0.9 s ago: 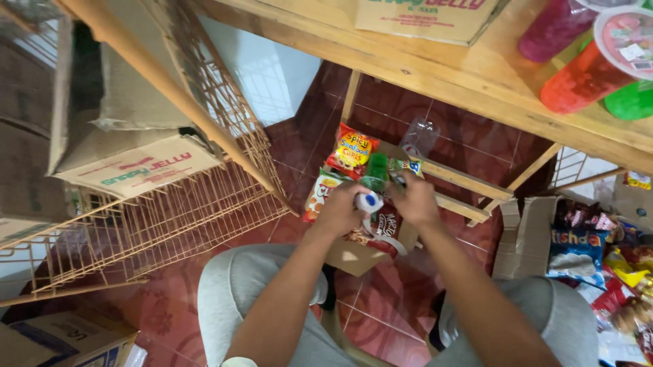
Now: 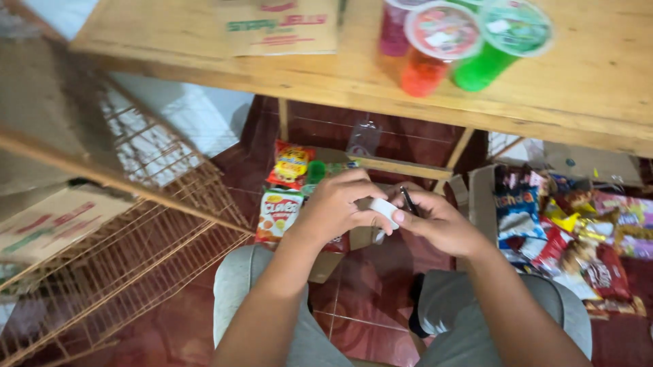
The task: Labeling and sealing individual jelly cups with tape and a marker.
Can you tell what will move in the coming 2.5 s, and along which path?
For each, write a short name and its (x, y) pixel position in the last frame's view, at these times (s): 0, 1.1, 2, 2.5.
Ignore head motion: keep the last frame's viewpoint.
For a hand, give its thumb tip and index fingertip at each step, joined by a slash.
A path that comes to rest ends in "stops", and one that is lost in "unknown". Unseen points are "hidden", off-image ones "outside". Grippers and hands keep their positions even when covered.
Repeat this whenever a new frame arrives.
white tape roll: (385, 212) (427, 216) (435, 196) (436, 201)
black marker: (408, 201) (461, 214) (448, 216) (440, 221)
left hand: (390, 227)/(383, 197) (423, 229)/(430, 206) (421, 206)/(424, 196) (419, 209)/(421, 200)
right hand: (395, 215)/(386, 213) (439, 233)/(432, 226) (421, 217)/(434, 202) (430, 223)/(435, 204)

